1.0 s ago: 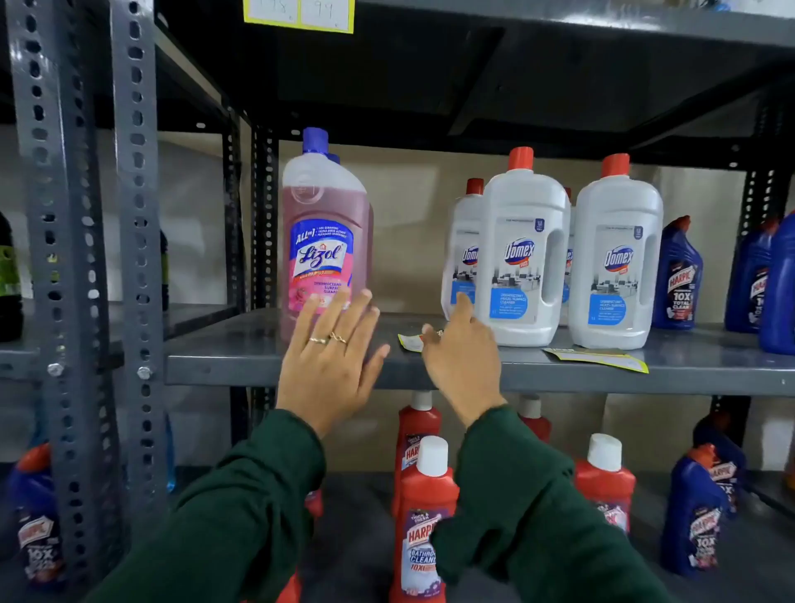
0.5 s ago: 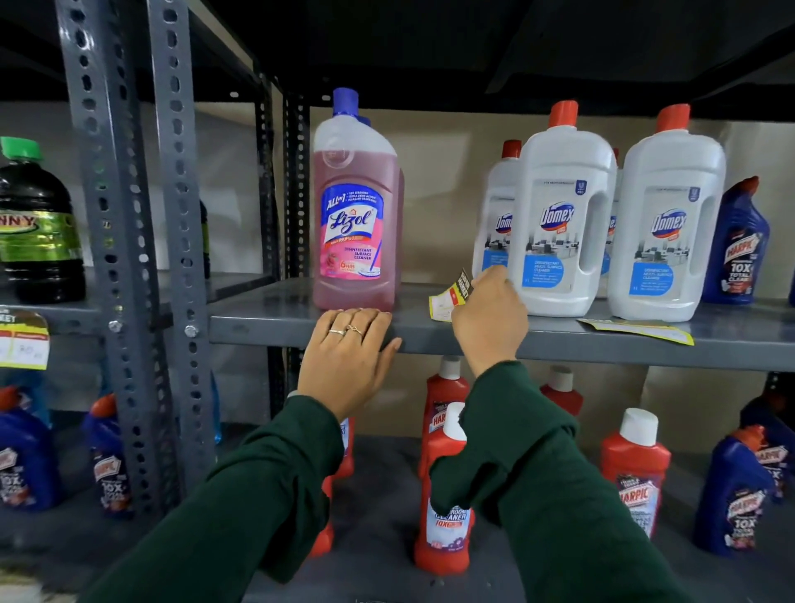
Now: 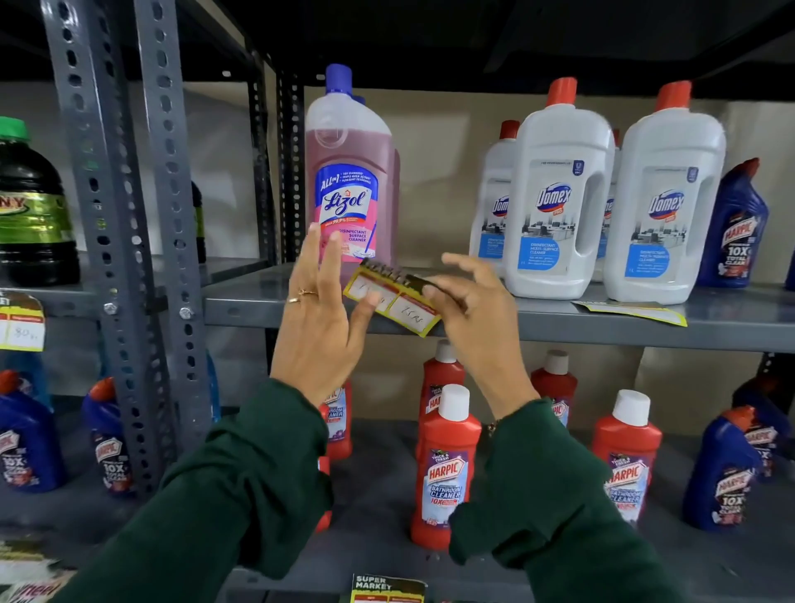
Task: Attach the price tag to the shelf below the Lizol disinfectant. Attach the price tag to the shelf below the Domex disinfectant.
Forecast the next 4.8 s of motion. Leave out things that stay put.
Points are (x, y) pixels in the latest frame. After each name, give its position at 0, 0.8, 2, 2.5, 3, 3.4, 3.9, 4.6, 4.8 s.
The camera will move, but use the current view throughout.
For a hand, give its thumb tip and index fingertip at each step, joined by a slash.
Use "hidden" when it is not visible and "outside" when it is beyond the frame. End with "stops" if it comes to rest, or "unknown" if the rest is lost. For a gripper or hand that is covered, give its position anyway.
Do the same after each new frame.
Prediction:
yellow price tag marked 150/75 Rs: (393, 298) (357, 352) (350, 344) (347, 337) stops
yellow price tag marked 200/100 Rs: (634, 312) (634, 312) (634, 312) (634, 312) (634, 312) (634, 312) (588, 306) (657, 328) (664, 347)
left hand: (375, 290)/(339, 239) (340, 335)/(332, 336) (332, 320)/(336, 314) (338, 312)/(342, 294) (329, 303)/(340, 293) (298, 306)/(337, 297) (530, 313)/(525, 309) (630, 300)/(614, 279) (637, 320)/(634, 320)
right hand: (429, 290)/(425, 280) (376, 332)/(377, 333) (370, 314)/(379, 321) (366, 309)/(386, 296) (374, 303)/(382, 298) (397, 314)/(386, 298) (609, 282)/(599, 274) (655, 308)/(665, 293) (683, 324)/(676, 314)

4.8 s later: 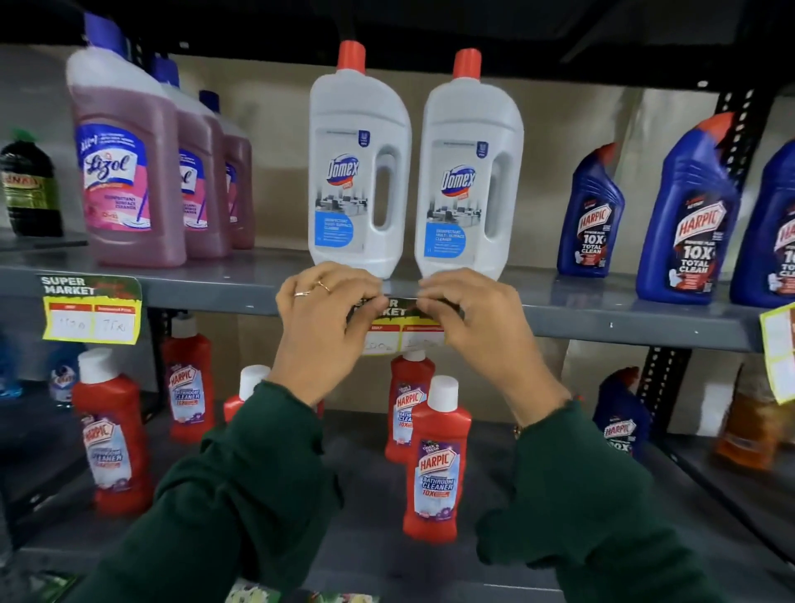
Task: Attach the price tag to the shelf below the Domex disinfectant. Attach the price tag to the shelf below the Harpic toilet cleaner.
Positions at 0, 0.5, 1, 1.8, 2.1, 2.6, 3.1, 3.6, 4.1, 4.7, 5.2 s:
yellow price tag marked 200/100 Rs: (401, 326) (407, 351) (405, 335) (407, 332) (405, 329) (408, 329) (391, 331) stops
yellow price tag marked 120/100 Rs: (781, 352) (781, 352) (781, 352) (781, 352) (781, 352) (781, 352) (781, 352) (779, 342) (776, 365) (776, 388) (776, 365)
left hand: (379, 297)/(380, 297) (384, 330)/(384, 332) (386, 310)/(383, 314) (393, 294)/(390, 289) (370, 291)/(380, 287) (354, 295)/(381, 285) (537, 294)/(545, 278) (708, 334)/(687, 316) (753, 342)/(747, 316) (764, 355)/(737, 361) (771, 333)/(742, 345)
right hand: (421, 302)/(419, 291) (426, 329)/(432, 329) (426, 314)/(432, 319) (413, 301)/(438, 302) (429, 300)/(436, 302) (458, 300)/(443, 289) (633, 310)/(603, 283) (792, 351)/outside outside (794, 356)/outside outside

